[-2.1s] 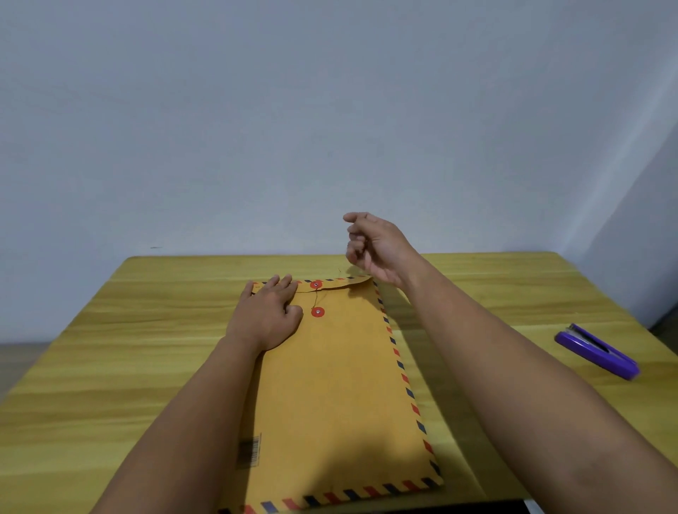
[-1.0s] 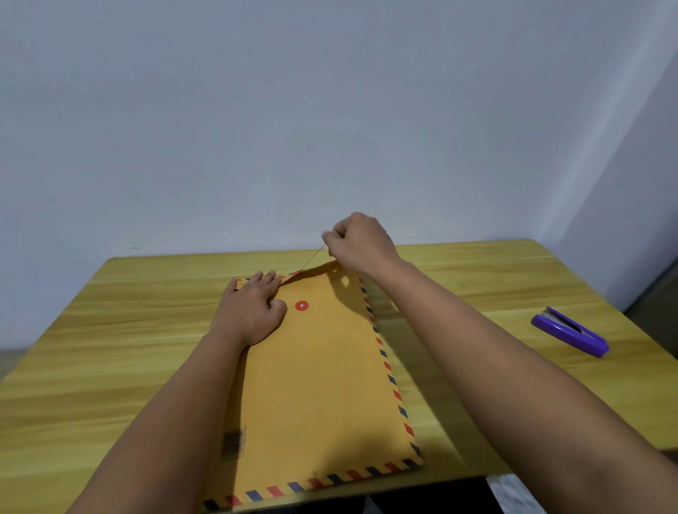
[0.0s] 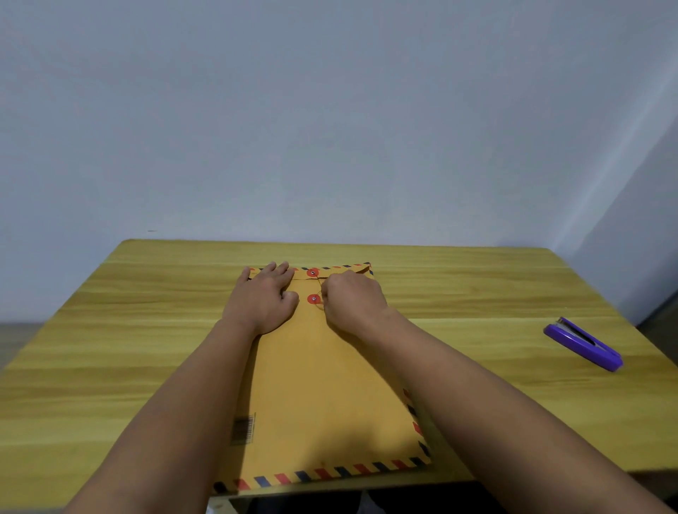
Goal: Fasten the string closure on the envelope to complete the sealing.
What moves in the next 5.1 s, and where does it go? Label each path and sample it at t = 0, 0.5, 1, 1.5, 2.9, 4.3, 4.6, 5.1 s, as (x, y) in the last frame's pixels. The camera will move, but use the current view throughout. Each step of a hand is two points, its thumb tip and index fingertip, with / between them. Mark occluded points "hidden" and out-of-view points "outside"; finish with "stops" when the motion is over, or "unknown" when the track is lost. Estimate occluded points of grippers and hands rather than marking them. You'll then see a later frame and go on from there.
right hand: (333, 293)/(327, 295) (329, 311)/(325, 304) (320, 309)/(308, 307) (302, 287)/(295, 294) (338, 271)/(338, 274) (308, 256)/(313, 263) (312, 268)/(310, 270) (337, 287)/(331, 285)

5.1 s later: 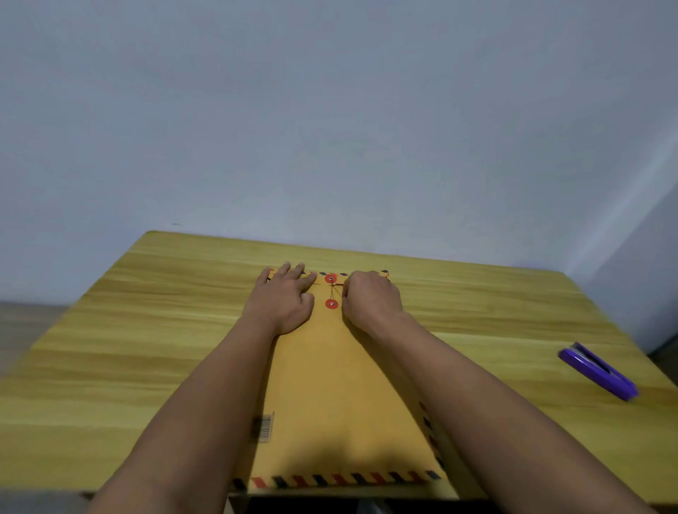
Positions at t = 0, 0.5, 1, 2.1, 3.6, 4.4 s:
right hand: (356, 294)/(349, 292) (355, 312)/(349, 315) (342, 311)/(335, 313) (339, 270)/(343, 272) (325, 265)/(326, 273) (346, 274)/(346, 280)

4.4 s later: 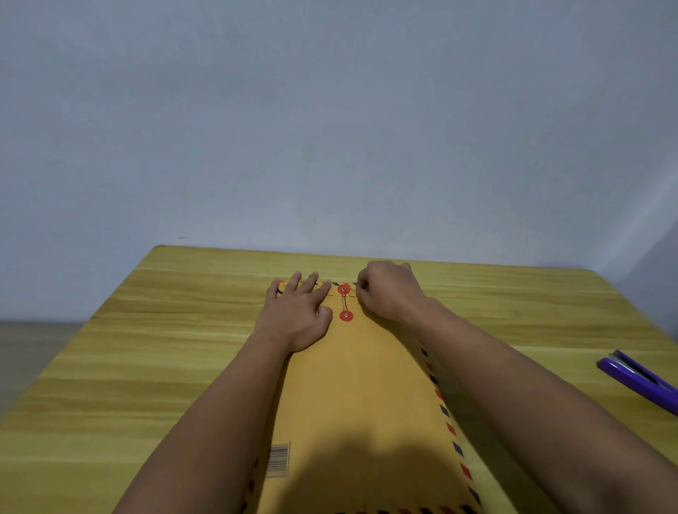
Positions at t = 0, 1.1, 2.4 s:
yellow airmail envelope: (355, 383) (409, 361) (387, 338)
thin closure string: (345, 302) (396, 274) hidden
left hand: (323, 305)/(328, 278) (444, 298)/(401, 280) (353, 335)/(338, 303)
right hand: (360, 283)/(361, 290) (446, 273)/(450, 276) (422, 331)/(433, 314)

